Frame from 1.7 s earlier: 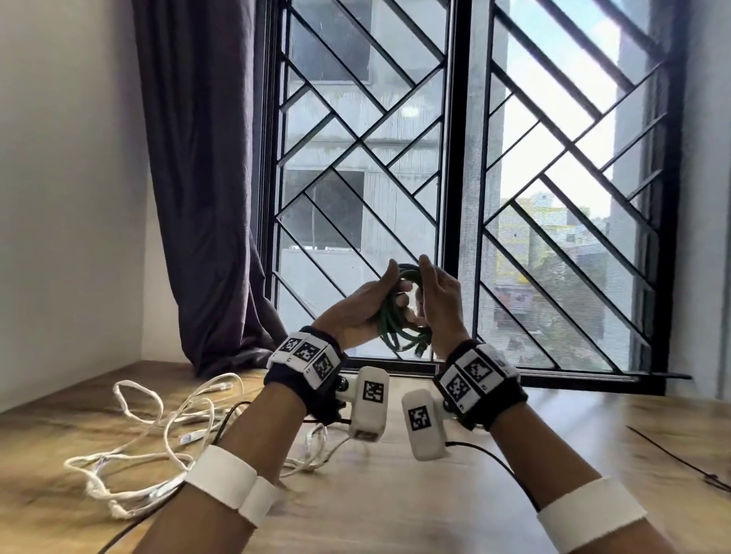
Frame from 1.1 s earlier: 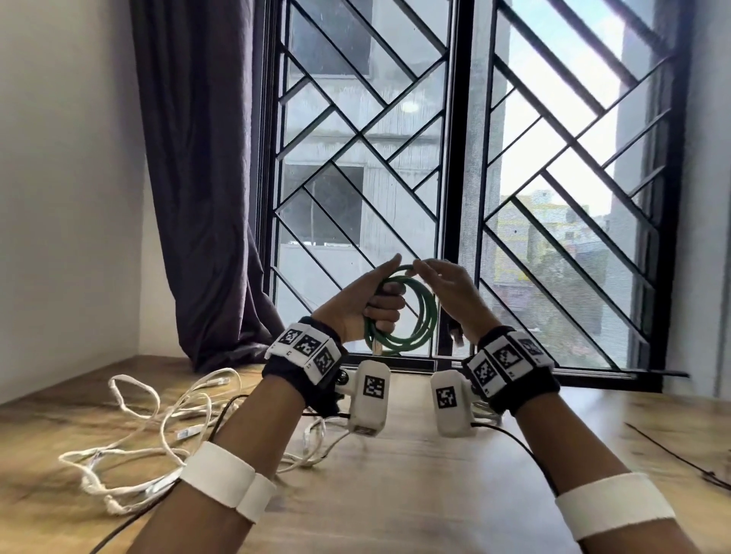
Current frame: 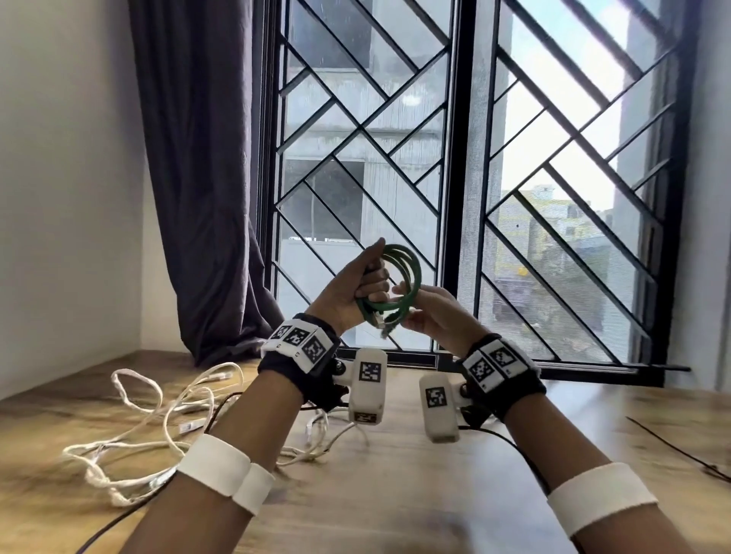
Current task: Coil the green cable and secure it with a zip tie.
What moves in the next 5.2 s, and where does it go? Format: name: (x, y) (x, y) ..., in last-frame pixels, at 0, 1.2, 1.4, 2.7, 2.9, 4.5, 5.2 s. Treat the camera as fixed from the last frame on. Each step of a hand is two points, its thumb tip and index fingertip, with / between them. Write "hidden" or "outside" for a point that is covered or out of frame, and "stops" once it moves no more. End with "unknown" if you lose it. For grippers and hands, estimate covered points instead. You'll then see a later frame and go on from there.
green cable: (392, 286) (383, 286) (382, 282) (394, 315) (398, 320) (566, 369) (423, 337)
black zip tie: (669, 444) (669, 444) (669, 444) (669, 444) (669, 444) (652, 435) (479, 301)
left hand: (391, 240)/(372, 269) (373, 255)/(370, 270) (375, 250)/(369, 270) (391, 276)/(374, 295) (397, 278)/(381, 300) (541, 322)/(550, 346) (400, 309)/(414, 326)
right hand: (399, 292)/(391, 295) (409, 278)/(406, 282) (402, 277)/(403, 275) (413, 285)/(396, 292) (406, 288)/(397, 300) (629, 408)/(655, 411) (484, 304)/(483, 310)

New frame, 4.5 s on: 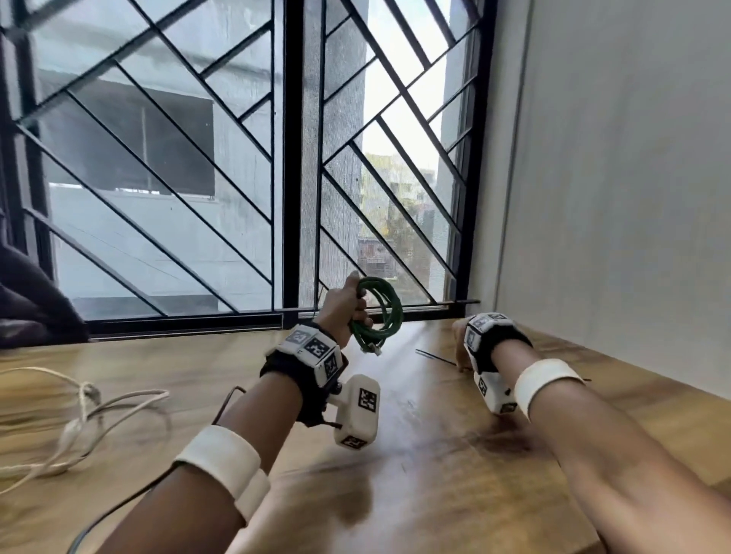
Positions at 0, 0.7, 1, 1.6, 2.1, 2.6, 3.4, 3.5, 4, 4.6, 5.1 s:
green cable: (376, 313) (226, 296) (170, 299) (205, 301) (183, 290) (196, 305) (191, 309) (196, 309) (106, 314) (208, 336) (215, 330)
black zip tie: (440, 359) (242, 244) (184, 314) (159, 287) (151, 284) (165, 302) (147, 315) (154, 310) (193, 311) (183, 286) (179, 275)
left hand: (357, 270)/(362, 293) (197, 265)/(212, 284) (127, 271)/(143, 290) (178, 275)/(178, 300) (153, 255)/(172, 248) (165, 261)/(181, 268) (142, 257)/(174, 260) (150, 253)/(180, 254) (202, 295)/(220, 289) (217, 282)/(202, 282) (219, 278)/(219, 282)
right hand: (431, 339)/(449, 338) (293, 254)/(291, 260) (245, 306)/(240, 321) (216, 298)/(205, 307) (202, 301)/(206, 291) (224, 281)/(221, 299) (225, 261)/(211, 270) (236, 251)/(221, 260) (242, 286)/(228, 300) (241, 284)/(238, 292) (236, 278)/(234, 283)

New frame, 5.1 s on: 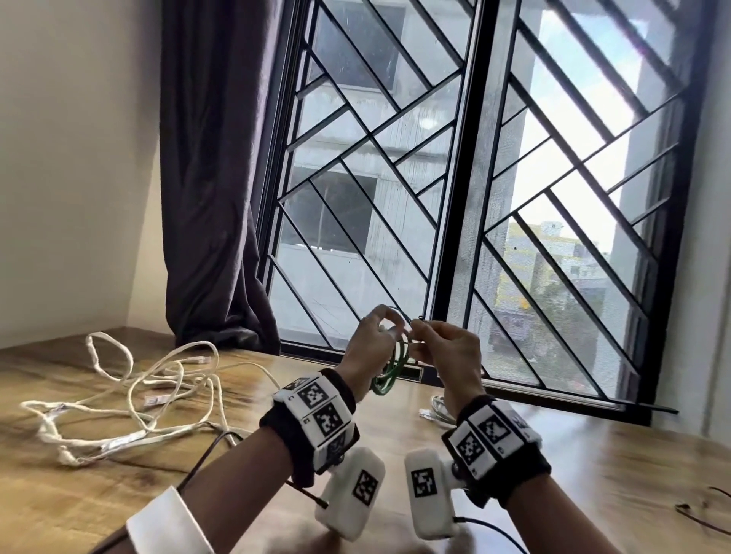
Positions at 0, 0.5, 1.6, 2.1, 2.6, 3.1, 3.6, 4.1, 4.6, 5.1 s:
green cable: (391, 364) (387, 364) (382, 361) (384, 365) (383, 364) (389, 372) (396, 380) (398, 394) (401, 387) (397, 387)
black zip tie: (400, 311) (380, 316) (373, 314) (375, 318) (375, 318) (392, 328) (408, 336) (427, 339) (437, 330) (443, 322)
left hand: (400, 320)/(401, 324) (403, 316)/(400, 331) (390, 314)/(395, 329) (392, 318)/(397, 333) (392, 319)/(396, 333) (399, 322)/(393, 333) (407, 334)/(412, 338) (413, 351)/(415, 358) (412, 346)/(407, 353) (413, 345)/(424, 352)
right hand: (413, 323)/(410, 327) (403, 321)/(406, 313) (401, 327)/(398, 322) (405, 326)/(403, 321) (401, 331)/(398, 326) (399, 331)/(404, 332) (410, 327)/(410, 331) (438, 317)/(436, 324) (428, 321)/(427, 340) (446, 307)/(439, 309)

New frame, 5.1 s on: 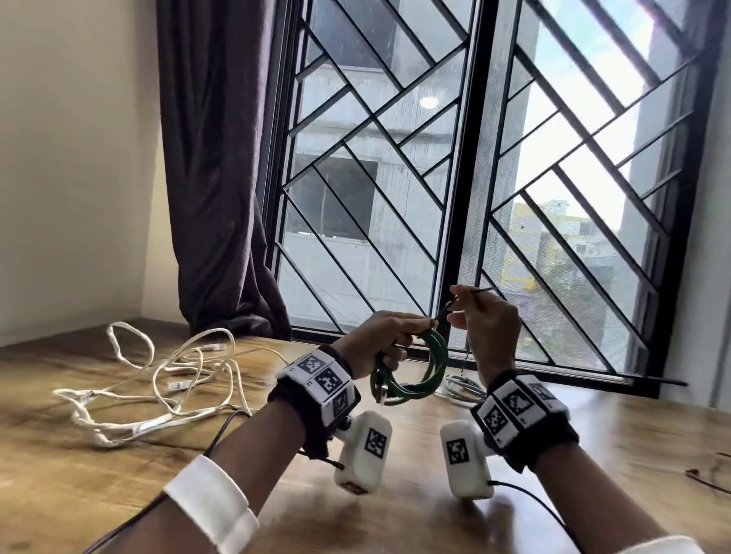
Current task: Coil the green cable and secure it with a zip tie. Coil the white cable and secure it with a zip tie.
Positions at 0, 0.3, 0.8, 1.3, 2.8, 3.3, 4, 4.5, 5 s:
green cable: (411, 366) (408, 365) (417, 367) (414, 373) (404, 347) (402, 359) (399, 379) stops
black zip tie: (455, 300) (439, 302) (458, 301) (449, 294) (376, 272) (390, 312) (389, 336) (389, 351) (389, 351)
white cable: (194, 371) (194, 371) (194, 371) (194, 371) (194, 371) (194, 371) (194, 371) (177, 370) (297, 308)
left hand: (426, 324)/(437, 330) (413, 318)/(411, 331) (427, 324)/(439, 328) (437, 331)/(434, 335) (393, 308)/(383, 320) (350, 318)/(350, 338) (328, 296)/(338, 296) (180, 309)/(182, 311) (263, 241)/(238, 203)
right hand: (457, 286)/(451, 288) (421, 306)/(415, 301) (447, 298)/(444, 305) (440, 296)/(435, 302) (425, 345)/(409, 348) (422, 369)/(421, 368) (359, 360)/(372, 368) (245, 374)/(236, 380) (329, 228)/(319, 219)

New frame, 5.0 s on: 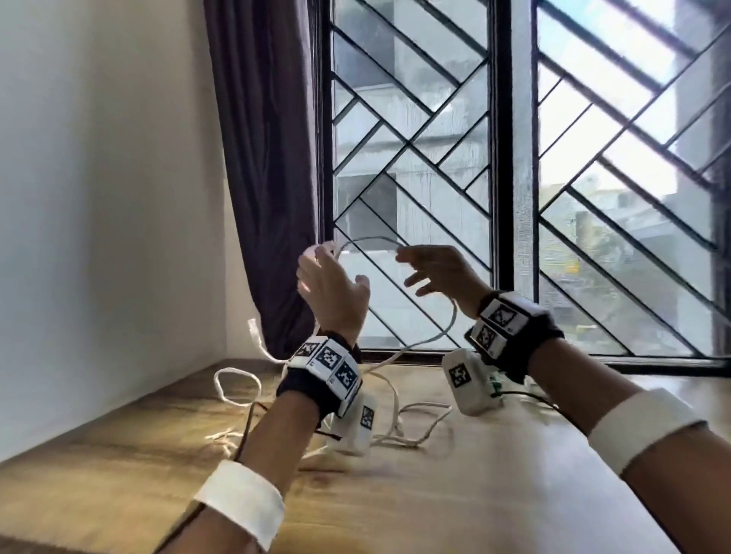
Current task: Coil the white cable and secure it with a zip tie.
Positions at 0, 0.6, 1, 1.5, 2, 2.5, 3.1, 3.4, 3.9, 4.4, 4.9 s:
white cable: (394, 337) (492, 364) (473, 370) (446, 356) (476, 295) (586, 371) (584, 446) (575, 452) (546, 415) (533, 419) (475, 417)
left hand: (354, 282)/(327, 253) (448, 274)/(455, 293) (419, 363)/(426, 372) (409, 357)/(400, 360) (426, 269)/(446, 273) (537, 364)/(558, 365) (512, 343)/(521, 350) (528, 269)/(525, 289) (479, 251)/(473, 276) (465, 236)/(462, 258) (382, 230)/(396, 239)
right hand: (411, 262)/(398, 255) (541, 276)/(535, 268) (553, 272)/(557, 264) (533, 288)/(530, 279) (523, 298)/(519, 279) (602, 350)/(651, 370) (603, 398)/(612, 370) (511, 281)/(501, 276) (516, 242)/(507, 250) (560, 231)/(550, 247) (483, 344)/(473, 352)

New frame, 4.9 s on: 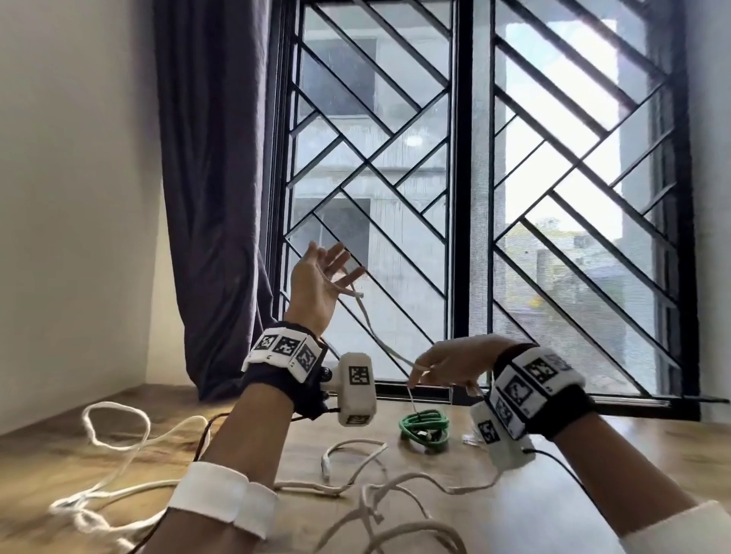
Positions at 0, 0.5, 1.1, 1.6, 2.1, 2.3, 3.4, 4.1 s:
white cable: (405, 468) (484, 459) (489, 409) (492, 400) (536, 405) (514, 392) (454, 342) (393, 323)
left hand: (315, 243)/(329, 254) (419, 291)/(423, 314) (403, 244)/(401, 269) (398, 268)/(405, 270) (426, 302)/(401, 325) (377, 296)/(369, 311) (441, 259)/(422, 283) (358, 231)/(378, 231)
right hand: (421, 378)/(411, 387) (424, 298)/(437, 306) (451, 296)/(451, 313) (430, 376)/(421, 370) (468, 372)/(442, 350) (460, 348)/(446, 342) (446, 300)/(448, 324) (380, 343)/(380, 349)

